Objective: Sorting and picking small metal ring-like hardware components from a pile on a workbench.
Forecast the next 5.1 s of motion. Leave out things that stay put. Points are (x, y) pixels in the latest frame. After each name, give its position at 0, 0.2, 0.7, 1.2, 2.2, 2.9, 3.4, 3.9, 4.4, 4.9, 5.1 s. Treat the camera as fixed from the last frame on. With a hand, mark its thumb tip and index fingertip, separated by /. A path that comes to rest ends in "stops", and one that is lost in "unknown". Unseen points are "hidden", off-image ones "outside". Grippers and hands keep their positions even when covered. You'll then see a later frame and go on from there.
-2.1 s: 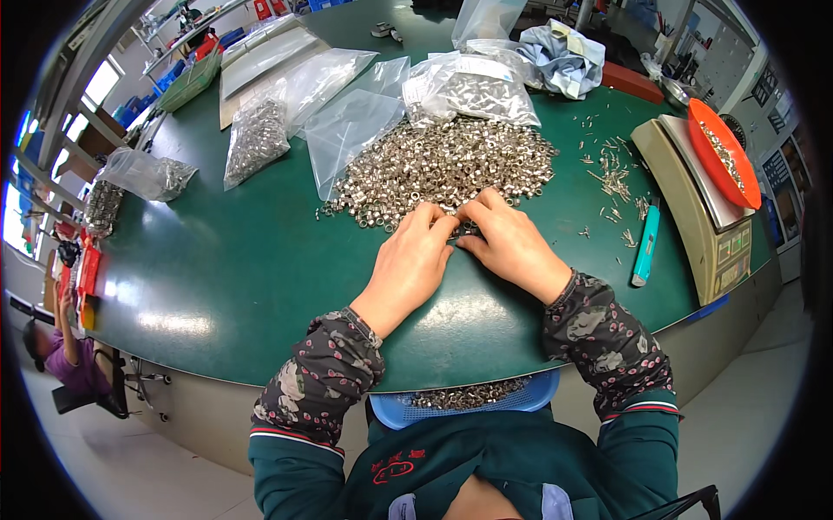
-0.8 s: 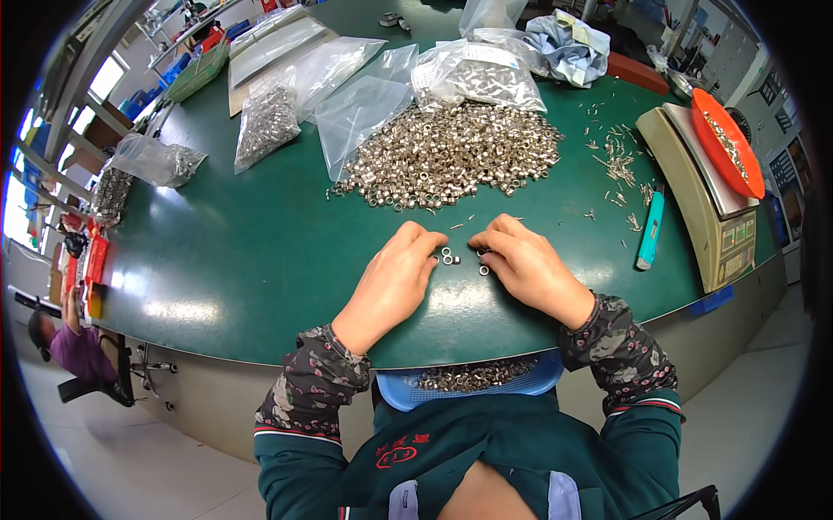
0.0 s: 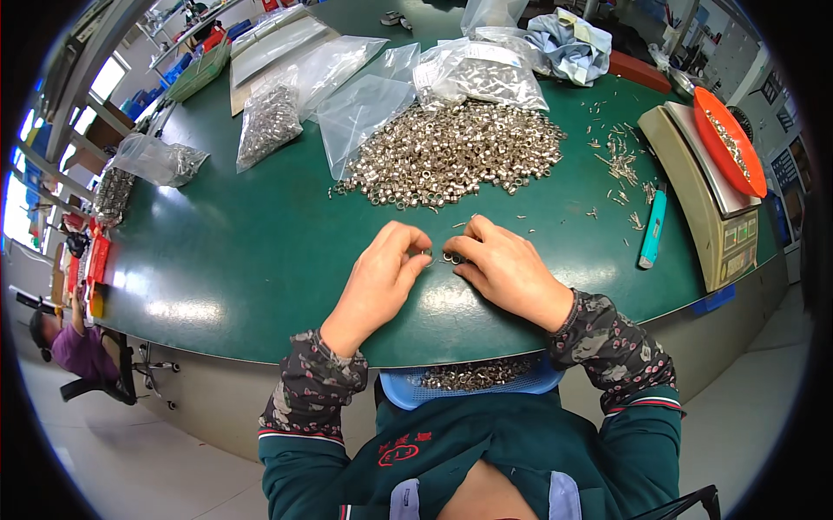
bunch of small metal rings: (449, 257) (447, 278) (474, 300) (472, 368) hidden hidden hidden hidden hidden hidden hidden
bunch of small metal rings: hidden hidden hidden hidden hidden (478, 245) (479, 259) (492, 251) (485, 255) (470, 259) (471, 265)
left hand: (424, 262)/(422, 248) (432, 298)/(433, 283) (449, 310)/(455, 288) (448, 378)/(460, 363) (409, 263)/(417, 238) (461, 274)/(471, 237) (468, 302)/(478, 248) (485, 289)/(480, 210) (463, 328)/(473, 256) (466, 307)/(451, 222) (471, 320)/(463, 230)
right hand: (459, 274)/(454, 251) (471, 290)/(461, 270) (497, 291)/(483, 283) (490, 366)/(477, 350) (529, 220)/(532, 167) (480, 288)/(477, 224) (491, 317)/(488, 251) (496, 278)/(500, 215) (501, 313)/(501, 247) (486, 286)/(486, 220) (496, 319)/(487, 251)

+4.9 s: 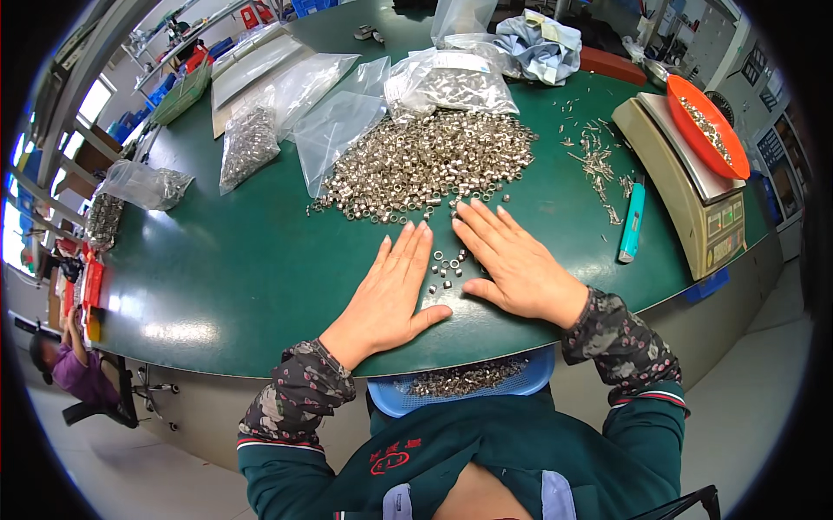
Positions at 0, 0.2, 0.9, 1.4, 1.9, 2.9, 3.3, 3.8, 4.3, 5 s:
bunch of small metal rings: (448, 266) (448, 272) (458, 276) (458, 284) (474, 285) (464, 301) (468, 304) (463, 304) (476, 380) hidden
left hand: (447, 313)/(427, 231) (452, 326)/(439, 239) (441, 352)/(443, 275) (436, 369)/(452, 303) (442, 284)/(449, 269) (436, 319)/(454, 293) (463, 323)/(464, 290) (449, 313)/(448, 302) (452, 399)/(461, 391) (277, 257)/(273, 242)
right hand: (465, 292)/(461, 227) (477, 323)/(464, 257) (484, 347)/(470, 279) (480, 348)/(464, 287) (485, 251)/(477, 242) (491, 353)/(483, 287) (481, 341)/(473, 289) (471, 308)/(472, 295) (492, 385)/(481, 373) (492, 385)/(489, 380)

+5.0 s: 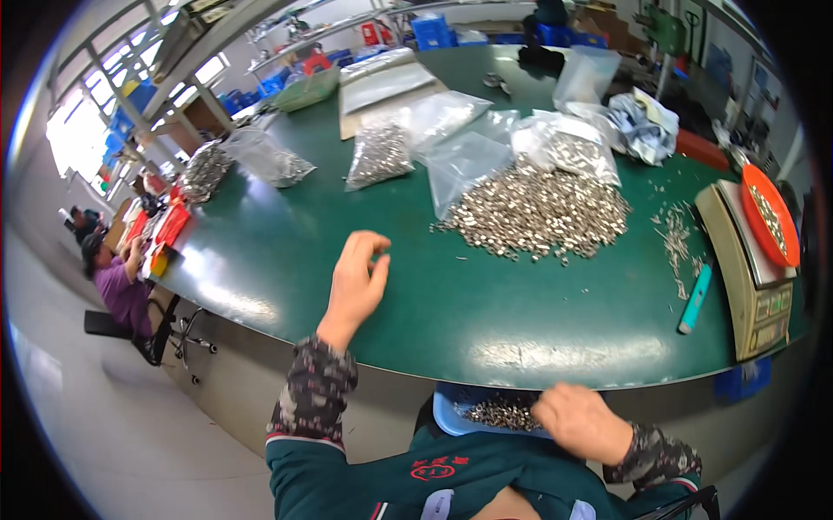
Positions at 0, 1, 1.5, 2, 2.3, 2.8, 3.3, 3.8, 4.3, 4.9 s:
bunch of small metal rings: hidden hidden hidden hidden hidden (541, 256) (538, 274) (515, 260) (493, 270) hidden
left hand: (387, 259)/(389, 245) (322, 185)/(322, 181) (393, 289)/(396, 287) (490, 426)/(510, 414) (512, 295)/(519, 272) (531, 268)/(536, 246) (528, 280)/(527, 269) (525, 270)/(524, 262) (494, 236)/(500, 254) (532, 275)/(527, 286)
right hand: (547, 420)/(547, 414) (575, 380)/(572, 358) (605, 360)/(605, 343) (636, 512)/(654, 480) (590, 305)/(590, 283) (547, 272)/(546, 250) (540, 281)/(542, 269) (561, 269)/(563, 258) (511, 404)/(502, 345) (590, 269)/(593, 244)

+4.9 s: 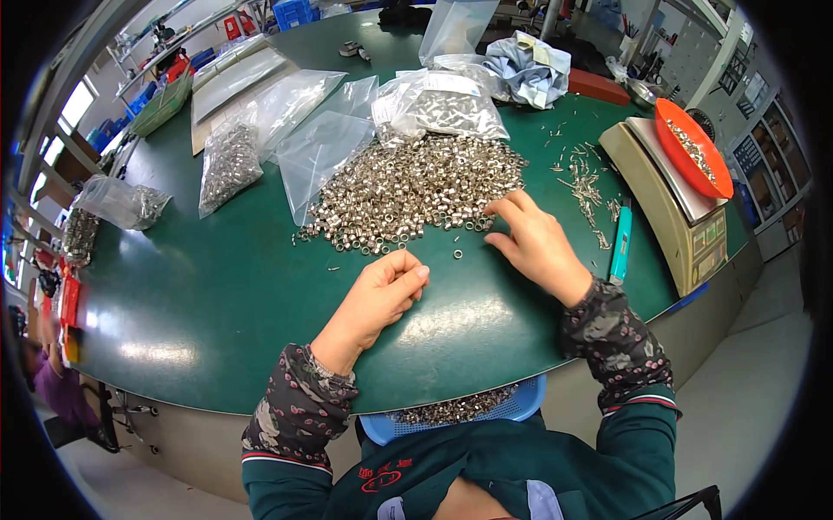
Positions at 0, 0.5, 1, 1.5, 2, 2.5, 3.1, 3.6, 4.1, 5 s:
bunch of small metal rings: (487, 221) (504, 245) (498, 266) (500, 280) (490, 290) (477, 301) (460, 352) hidden hidden hidden
bunch of small metal rings: hidden hidden hidden hidden hidden hidden hidden hidden (385, 245) (444, 285)
left hand: (424, 268)/(421, 282) (419, 269)/(416, 283) (418, 268)/(415, 282) (417, 268)/(414, 282) (416, 266)/(412, 279) (410, 264)/(406, 273) (452, 345)/(457, 332) (438, 445)/(463, 416) (385, 264)/(383, 230) (446, 359)/(438, 280)
right hand: (491, 242)/(490, 214) (501, 264)/(497, 241) (488, 302)/(484, 238) (501, 323)/(488, 255) (475, 331)/(455, 267) (500, 339)/(469, 272) (480, 409)/(468, 339) (489, 422)/(466, 381) (397, 286)/(392, 228) unknown

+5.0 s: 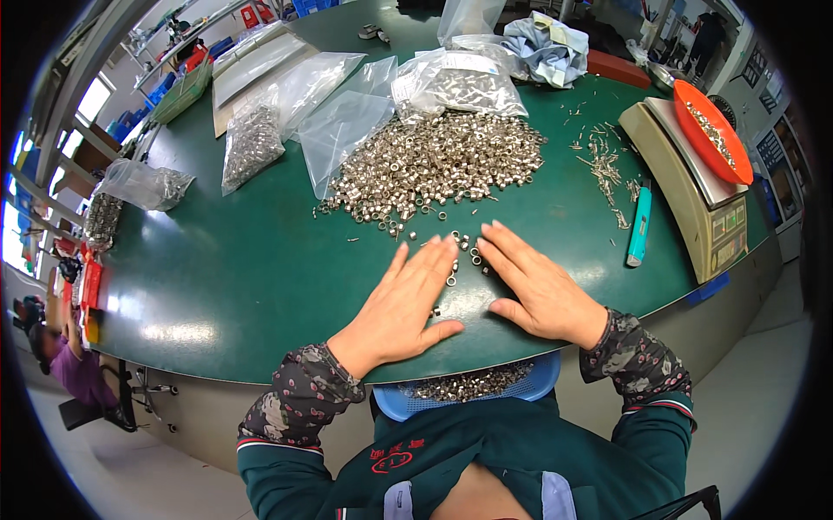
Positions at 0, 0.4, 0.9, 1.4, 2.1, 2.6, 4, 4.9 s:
bunch of small metal rings: (462, 257) (468, 259) (475, 262) (431, 276) (474, 267) (450, 282) (434, 267) (434, 285)

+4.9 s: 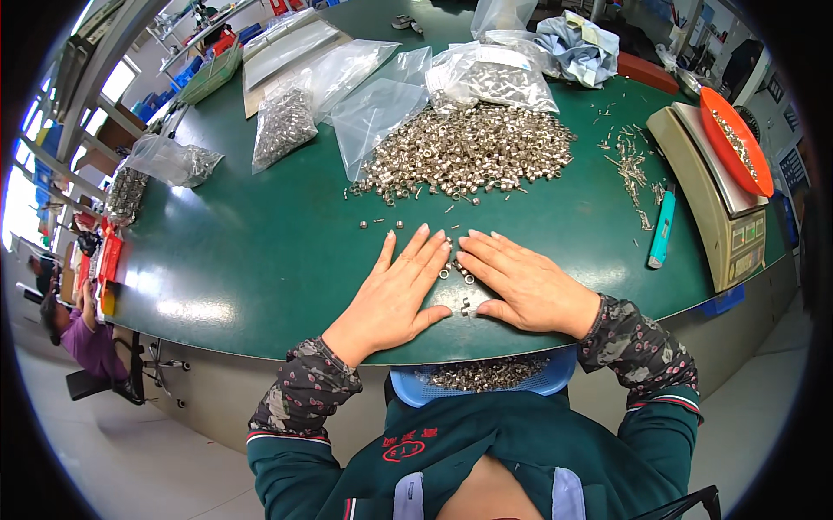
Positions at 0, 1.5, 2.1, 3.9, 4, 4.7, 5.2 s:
bunch of small metal rings: (459, 273) (439, 274) (457, 301) (496, 322) (497, 326) hidden hidden
metal rings with stuck pins: (380, 224) (380, 224) (380, 224) (380, 224) (380, 224) (380, 224) (415, 225)
left hand: (446, 311)/(446, 245) (424, 288)/(426, 278) (417, 298)/(436, 256) (486, 381)/(489, 284) (485, 387)/(491, 292) (384, 248)/(373, 210) (421, 234)/(419, 220)
right hand: (477, 311)/(463, 255) (467, 320)/(449, 271) (484, 336)/(467, 280) (504, 363)/(496, 289) (505, 369)/(497, 294) (434, 313)/(411, 256) (542, 270)/(546, 210)

